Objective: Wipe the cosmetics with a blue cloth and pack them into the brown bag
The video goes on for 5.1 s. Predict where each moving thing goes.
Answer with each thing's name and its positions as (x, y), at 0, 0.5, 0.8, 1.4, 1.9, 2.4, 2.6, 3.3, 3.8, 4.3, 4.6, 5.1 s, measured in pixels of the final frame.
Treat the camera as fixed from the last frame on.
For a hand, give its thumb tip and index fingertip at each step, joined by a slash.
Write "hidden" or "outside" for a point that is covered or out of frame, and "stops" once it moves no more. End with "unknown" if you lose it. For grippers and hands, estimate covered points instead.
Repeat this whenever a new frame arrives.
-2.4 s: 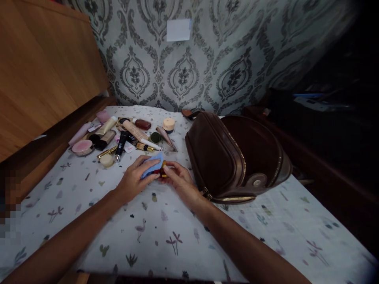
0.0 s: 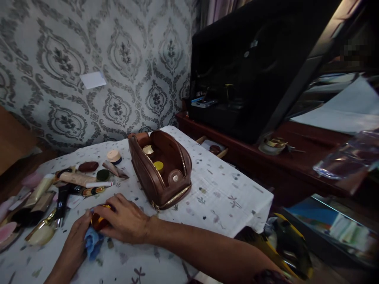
blue cloth: (92, 242) (91, 233) (93, 221) (109, 192) (122, 184) (144, 185) (145, 184) (141, 188) stops
red bottle with gold cap: (101, 219) (100, 209) (98, 194) (108, 168) (114, 158) (143, 144) (146, 145) (148, 149) (150, 154) (150, 153) (149, 151) (149, 160)
left hand: (98, 220)/(96, 211) (95, 193)/(101, 199) (80, 184)/(98, 182) (95, 178)/(98, 161) (107, 159)/(120, 171) (145, 174)/(145, 162) (144, 175)/(144, 162) (141, 176)/(142, 167) stops
right hand: (96, 233)/(93, 210) (96, 223)/(94, 199) (96, 204)/(91, 186) (108, 173)/(109, 157) (112, 152)/(119, 150) (142, 140)/(146, 137) (146, 142)/(148, 139) (148, 155)/(149, 149) (149, 159)/(150, 154) (151, 158)/(151, 153) (149, 158)/(150, 151) (148, 164)/(150, 160)

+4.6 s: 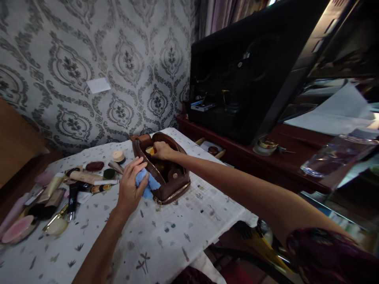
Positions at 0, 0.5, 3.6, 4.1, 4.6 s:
red bottle with gold cap: (152, 151) (152, 160) (156, 161) (155, 160) hidden
right hand: (152, 158)/(153, 152) (151, 164)/(153, 160) (150, 154)/(154, 151) (166, 174)/(160, 170) unknown

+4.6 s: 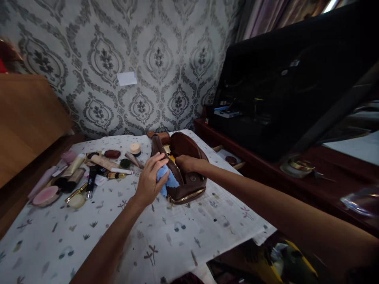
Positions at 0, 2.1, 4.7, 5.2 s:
blue cloth: (167, 179) (164, 180) hidden (64, 177)

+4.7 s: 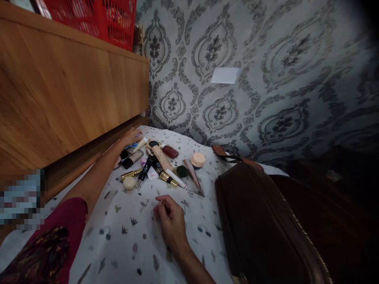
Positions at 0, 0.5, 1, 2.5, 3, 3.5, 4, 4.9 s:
blue cloth: hidden (126, 149) (123, 156) (126, 161) (118, 175) (122, 165) (134, 173) (138, 160)
pink jar: hidden hidden hidden hidden (134, 162) (133, 164) (133, 163) (125, 176)
small round cream jar: (129, 183) (129, 183) (129, 183) (129, 183) (129, 183) (129, 183) (147, 193) (170, 189)
right hand: (158, 202)/(155, 202) (159, 203)/(154, 202) (158, 203)/(154, 202) (158, 206)/(153, 202) (158, 208)/(153, 203) (158, 208)/(153, 203) (152, 210)/(148, 205) (152, 211)/(147, 199)

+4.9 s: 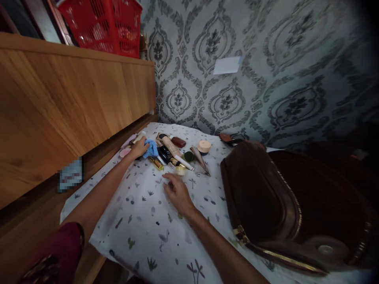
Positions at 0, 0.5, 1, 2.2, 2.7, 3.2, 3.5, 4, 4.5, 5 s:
blue cloth: (150, 148) (146, 158) (150, 178) (166, 195) (175, 196) (166, 202) (168, 190) (168, 192) (172, 202) (173, 211)
pink jar: (142, 160) (139, 165) hidden (172, 203) (177, 205) (182, 201) (180, 202) (188, 190) (188, 186) (187, 194)
left hand: (147, 144)/(147, 143) (141, 151)/(141, 150) (146, 172)/(143, 172) (168, 199)/(167, 197) (178, 198)/(180, 193) (168, 208)/(170, 201) (170, 189)/(171, 190) (177, 186)/(172, 187) (180, 194)/(175, 193) (182, 203)/(178, 179)
right hand: (165, 184)/(160, 176) (164, 186)/(158, 177) (155, 192)/(154, 185) (163, 205)/(170, 195) (167, 208)/(174, 195) (170, 205)/(176, 192) (171, 209)/(178, 193) (190, 192)/(187, 184) (180, 192)/(193, 180) (184, 192)/(188, 191)

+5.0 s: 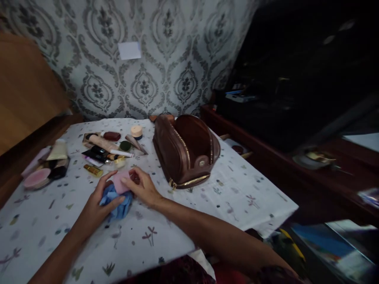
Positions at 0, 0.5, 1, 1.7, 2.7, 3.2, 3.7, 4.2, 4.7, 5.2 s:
blue cloth: (116, 203) (123, 200) (120, 203) (119, 207) (123, 207) (144, 176) (163, 147) (161, 155) stops
pink jar: (123, 181) (125, 179) (124, 182) (122, 185) (124, 185) (137, 157) (179, 115) (186, 145) (188, 152) (188, 154)
left hand: (122, 191)/(114, 172) (126, 188)/(118, 175) (126, 193)/(115, 175) (126, 192)/(118, 183) (125, 190)/(122, 183) (134, 162)/(134, 152) (162, 133)/(171, 126) (155, 143)/(169, 135) stops
right hand: (118, 180)/(126, 178) (120, 180)/(126, 176) (121, 179)/(125, 179) (114, 197)/(121, 171) (118, 200)/(124, 174) (125, 169)/(134, 142) (176, 114)/(179, 104) (188, 149)/(186, 142) (181, 146)/(182, 144) (173, 148)/(177, 145)

